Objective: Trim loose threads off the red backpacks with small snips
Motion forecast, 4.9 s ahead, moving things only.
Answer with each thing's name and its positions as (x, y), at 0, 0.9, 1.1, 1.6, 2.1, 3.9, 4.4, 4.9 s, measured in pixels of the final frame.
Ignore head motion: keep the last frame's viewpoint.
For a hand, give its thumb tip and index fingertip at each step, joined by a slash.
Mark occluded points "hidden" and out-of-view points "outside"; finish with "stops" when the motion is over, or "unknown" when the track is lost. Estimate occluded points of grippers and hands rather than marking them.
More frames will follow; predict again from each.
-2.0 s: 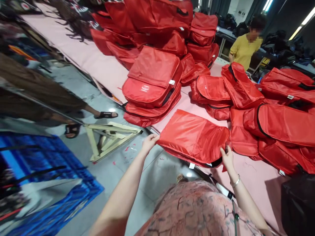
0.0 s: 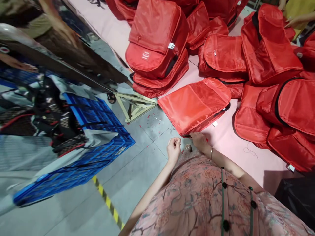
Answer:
red inside-out backpack: (195, 106) (195, 106) (195, 106) (191, 111) (195, 109) (204, 106) stops
small black thread snips: (188, 136) (193, 136) (197, 135) (196, 132) hidden (196, 137) (196, 136) (194, 136)
left hand: (179, 140)/(180, 142) (177, 136)/(175, 141) (163, 114)/(162, 116) (162, 120)/(161, 123) (186, 130)/(187, 133) (188, 132)/(186, 135) (184, 131)/(184, 134) (184, 130)/(184, 134)
right hand: (191, 138)/(190, 138) (195, 137)/(193, 136) (196, 137)/(195, 135) (193, 131)/(195, 122) (209, 115)/(208, 112) (196, 139)/(199, 138) (195, 138)/(198, 138) (193, 137)/(195, 138)

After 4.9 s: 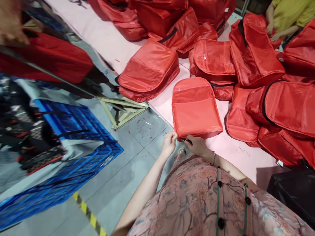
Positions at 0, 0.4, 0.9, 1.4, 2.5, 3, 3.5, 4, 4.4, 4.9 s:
red inside-out backpack: (195, 109) (198, 109) (198, 111) (197, 113) (178, 114) (174, 113) (177, 113) (177, 112) (177, 112) (175, 117)
small black thread snips: (187, 140) (222, 140) (224, 134) (229, 130) (210, 132) (170, 133) (172, 132) (167, 140) (168, 139) (199, 109)
left hand: (177, 135)/(177, 139) (194, 141)/(195, 139) (194, 135)/(197, 127) (184, 138)/(184, 129) (163, 135)/(165, 130) (150, 137)/(153, 141) (162, 136)/(163, 138) (156, 138)/(159, 142) (155, 137)/(158, 139) (179, 112)/(181, 104)
right hand: (186, 142)/(188, 142) (222, 136)/(219, 138) (225, 132)/(224, 139) (225, 128)/(225, 136) (205, 134)/(205, 135) (168, 137)/(173, 135) (171, 135)/(175, 132) (167, 143)/(173, 140) (167, 142)/(173, 140) (197, 111)/(199, 110)

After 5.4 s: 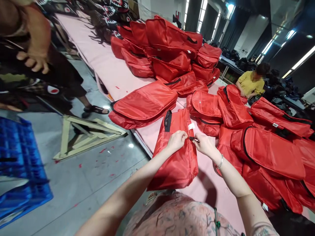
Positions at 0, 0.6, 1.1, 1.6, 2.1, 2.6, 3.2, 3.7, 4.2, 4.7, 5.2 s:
red inside-out backpack: (175, 151) (173, 150) (177, 148) (176, 148) (177, 148) (182, 148) (183, 149) (185, 148) (188, 148) (178, 146) (172, 147)
small black thread snips: (194, 139) (202, 130) (196, 134) (196, 135) (194, 137) (197, 140) (198, 139) (197, 141) (199, 141) (199, 156) (194, 155)
left hand: (185, 137)/(186, 138) (189, 135)/(184, 139) (189, 137)/(187, 139) (187, 137)/(188, 132) (184, 138)/(184, 139) (191, 136)/(188, 134) (186, 137)/(187, 139) (188, 136)/(188, 139) (189, 135)/(188, 139) (187, 155)/(188, 151) (181, 153)/(182, 152)
right hand: (194, 141)/(196, 140) (198, 129)/(200, 131) (192, 137)/(195, 137) (192, 138)/(193, 137) (191, 138)/(193, 138) (195, 140)/(195, 141) (198, 141)/(198, 141) (197, 143)/(199, 144) (200, 142)/(201, 143) (199, 159)/(201, 158) (195, 157)/(198, 158)

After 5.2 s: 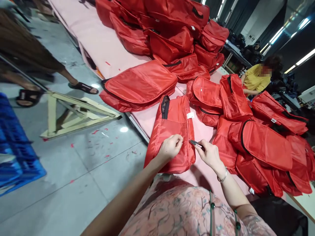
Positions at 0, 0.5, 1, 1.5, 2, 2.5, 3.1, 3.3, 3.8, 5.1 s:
small black thread snips: (196, 144) (192, 146) (195, 144) (197, 142) (194, 144) (198, 142) (196, 162) (195, 162) (199, 155) (200, 145)
left hand: (182, 141)/(183, 141) (182, 143)/(183, 145) (181, 139)/(182, 144) (185, 140)/(187, 139) (184, 141)/(185, 143) (189, 155)/(185, 151) (185, 157)/(185, 162) (187, 157)/(186, 161) (187, 152)/(187, 153) (191, 142)/(182, 145)
right hand: (196, 146)/(199, 147) (192, 149)/(197, 148) (195, 146)/(198, 147) (196, 145)/(197, 145) (194, 146)/(198, 147) (197, 144)/(200, 145) (198, 166)/(199, 164) (197, 166)/(199, 164) (200, 159)/(203, 157) (196, 148)/(198, 149)

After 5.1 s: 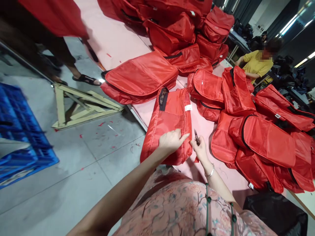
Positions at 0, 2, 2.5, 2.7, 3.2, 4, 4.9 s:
red inside-out backpack: (169, 127) (167, 142) (167, 143) (170, 143) (169, 141) (175, 134) (176, 135)
small black thread snips: (197, 138) (181, 115) (180, 122) (191, 135) (201, 138) (201, 125) (196, 125)
left hand: (187, 135)/(178, 137) (174, 116)/(166, 112) (170, 110)/(167, 111) (168, 119)/(164, 122) unknown
right hand: (192, 140)/(195, 141) (178, 116)/(177, 119) (179, 124)/(178, 120) (190, 135)/(190, 133) (199, 137)/(197, 143) (201, 127)/(202, 128) (197, 126)/(198, 125)

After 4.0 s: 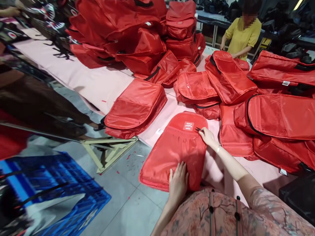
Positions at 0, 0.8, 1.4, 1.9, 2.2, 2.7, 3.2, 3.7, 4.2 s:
small black thread snips: (199, 130) (196, 131) (195, 130) (190, 125) (195, 130) stops
left hand: (187, 174)/(187, 165) (186, 173)/(186, 164) (186, 173)/(186, 165) (185, 174)/(185, 164) (185, 173)/(185, 165) (187, 132)/(187, 129) (187, 127)/(186, 130) (190, 132)/(190, 133) (191, 130)/(190, 131)
right hand: (201, 133)/(202, 132) (196, 132)/(198, 130) (196, 132)/(198, 130) (190, 127)/(190, 127) (197, 131)/(198, 130) stops

